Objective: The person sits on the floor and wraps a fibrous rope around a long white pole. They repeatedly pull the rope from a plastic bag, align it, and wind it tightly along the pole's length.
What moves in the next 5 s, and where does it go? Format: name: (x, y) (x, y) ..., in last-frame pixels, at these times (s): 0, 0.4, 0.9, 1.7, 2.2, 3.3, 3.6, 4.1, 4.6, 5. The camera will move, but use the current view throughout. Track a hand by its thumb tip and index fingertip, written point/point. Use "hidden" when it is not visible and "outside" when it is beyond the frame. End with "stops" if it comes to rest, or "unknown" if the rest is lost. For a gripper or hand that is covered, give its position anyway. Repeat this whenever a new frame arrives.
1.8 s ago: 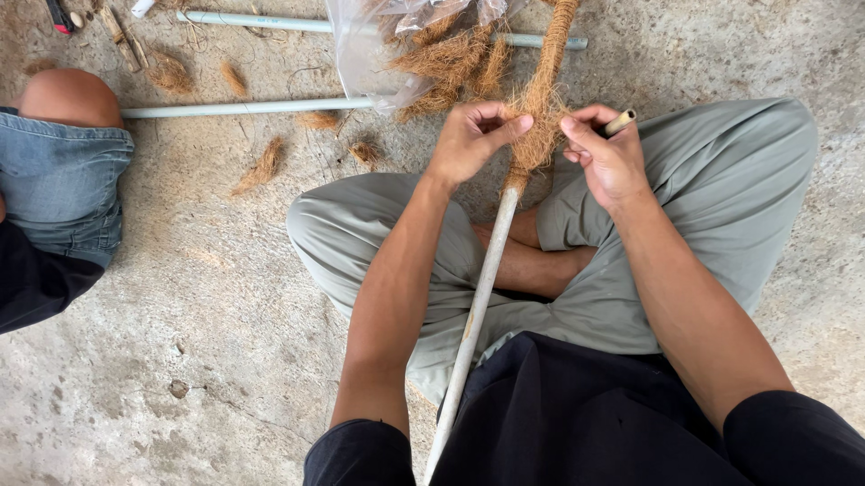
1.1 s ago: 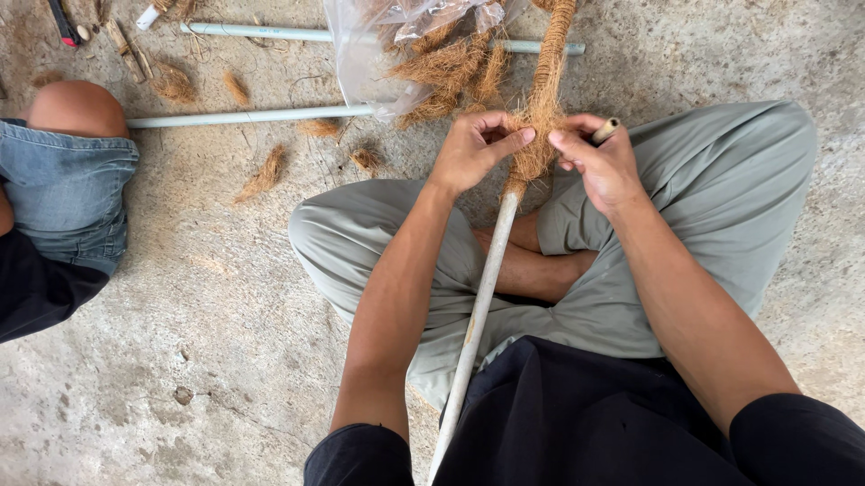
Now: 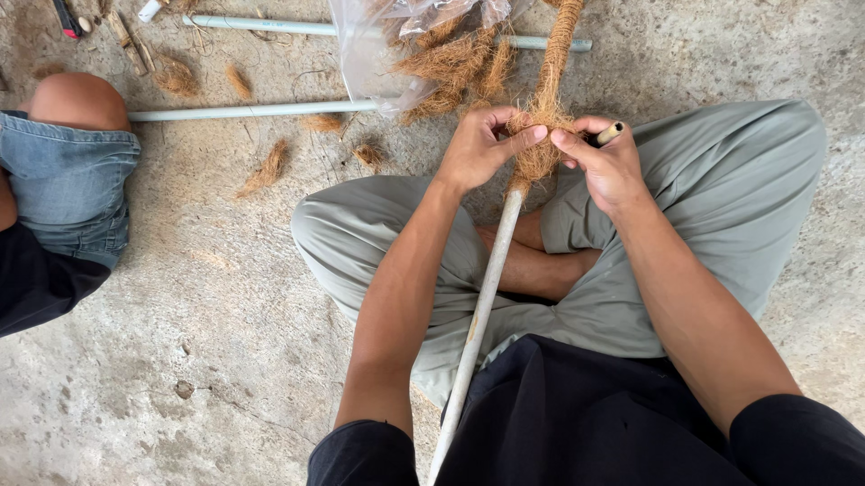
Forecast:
small tube spool of black thread: (608, 134) (614, 129) (614, 131) (617, 151) (600, 155) (613, 141) (611, 144) (608, 144) (610, 138) (609, 136)
tuft of coconut fiber: (541, 139) (544, 135) (552, 127) (540, 153) (541, 163) (558, 157) (554, 165) (548, 163) (465, 106) (487, 140)
left hand: (543, 134)/(541, 128) (542, 130)/(540, 125) (570, 176)/(543, 63) (550, 146)/(542, 138) (548, 167)/(547, 146) (563, 156)/(549, 167) (556, 156)/(544, 172) (548, 155)/(533, 166) (462, 107)/(446, 116) (458, 112)/(426, 85)
right hand: (556, 135)/(561, 139) (566, 128)/(573, 129) (576, 126)/(588, 134) (568, 139)/(577, 115) (547, 158)/(551, 138) (570, 140)/(567, 138) (567, 141)/(567, 149) (566, 142)/(569, 154) (573, 135)/(558, 141) (571, 132)/(559, 138)

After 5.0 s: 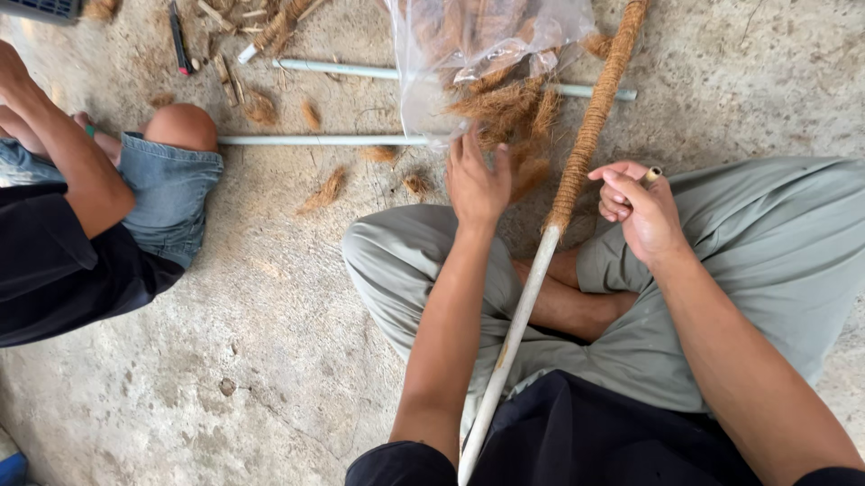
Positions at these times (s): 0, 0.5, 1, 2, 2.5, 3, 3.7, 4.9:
small tube spool of black thread: (647, 178) (648, 169) (641, 153) (617, 161) stops
clear plastic bag of coconut fiber: (480, 38) outside outside outside outside outside outside outside
left hand: (501, 148)/(472, 123) (468, 79)/(454, 45) (503, 16)/(481, 1) (471, 11)/(446, 0) (479, 19)/(461, 11) outside (476, 12)/(461, 5) outside
right hand: (609, 172)/(597, 177) (610, 167)/(598, 175) (607, 151)/(593, 160) (575, 170)/(577, 167) (577, 163)/(581, 164) stops

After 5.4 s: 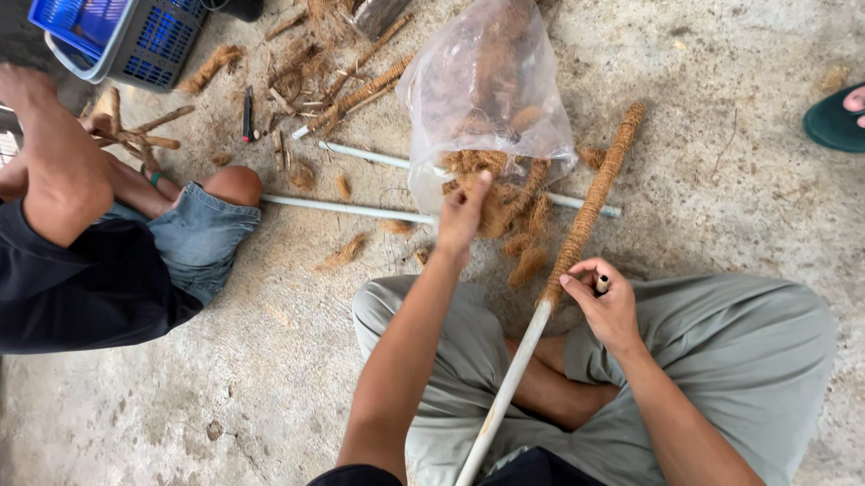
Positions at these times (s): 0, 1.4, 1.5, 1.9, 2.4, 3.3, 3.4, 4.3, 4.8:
white pole partly wrapped in coconut fiber: (546, 302) (548, 290) (548, 281) (547, 284) (547, 285) (549, 277) (549, 275) (479, 303) (479, 303)
small tube spool of black thread: (601, 283) (609, 274) (611, 268) (611, 272) (611, 270) (618, 265) (620, 264) (530, 238) (488, 180)
clear plastic bag of coconut fiber: (484, 97) (466, 107) (467, 105) (471, 111) (466, 120) (471, 112) (472, 110) (407, 127) (407, 127)
loose clump of coconut fiber: hidden (589, 254) (589, 248) (590, 252) (588, 250) (596, 244) (597, 242) (504, 222) (465, 220)
left hand: (487, 177)/(493, 186) (426, 142)/(417, 120) (433, 143)/(422, 129) (454, 150)/(441, 139) (425, 155)/(424, 151) (452, 159)/(453, 135) (455, 154)/(450, 134) (439, 180)/(432, 172) (447, 182)/(445, 181)
right hand: (563, 277)/(570, 274) (581, 271)/(568, 276) (582, 269)/(569, 273) (578, 271)/(563, 268) (579, 268)/(566, 266) (584, 263)/(567, 261) (586, 263)/(570, 261) (510, 248)/(533, 234) (452, 191)/(472, 172)

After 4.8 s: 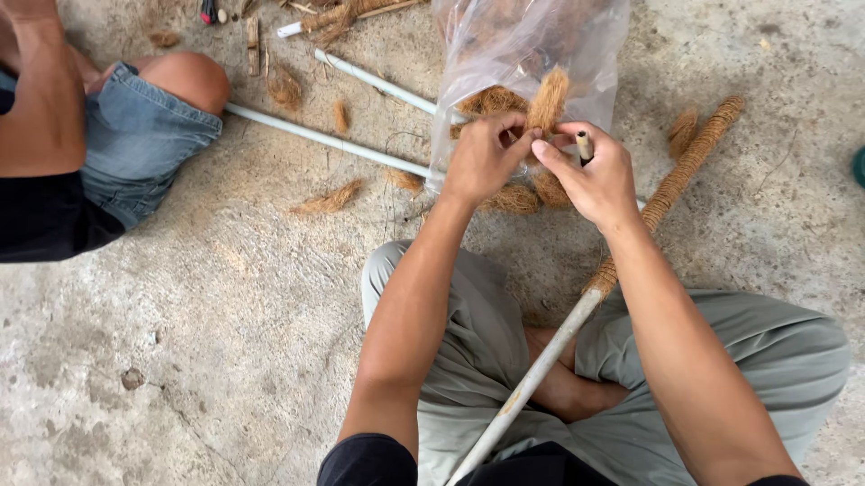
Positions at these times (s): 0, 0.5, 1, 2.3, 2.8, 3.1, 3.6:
small tube spool of black thread: (584, 146) (617, 141) (640, 137) (681, 152) (667, 147) (681, 149) (656, 153)
long tuft of coconut fiber: (547, 105) (568, 121) (586, 110) (625, 119) (623, 120) (629, 124) (609, 130)
left hand: (536, 137)/(527, 135) (546, 141)/(546, 121) (570, 148)/(553, 149) (599, 158)/(577, 146) (595, 157)/(587, 163) (601, 144)/(611, 154) (585, 146)/(581, 145)
right hand: (542, 150)/(559, 132) (572, 142)/(578, 148) (594, 127)/(591, 132) (634, 135)/(646, 147) (618, 137)/(628, 151) (632, 139)/(635, 150) (610, 152)/(629, 171)

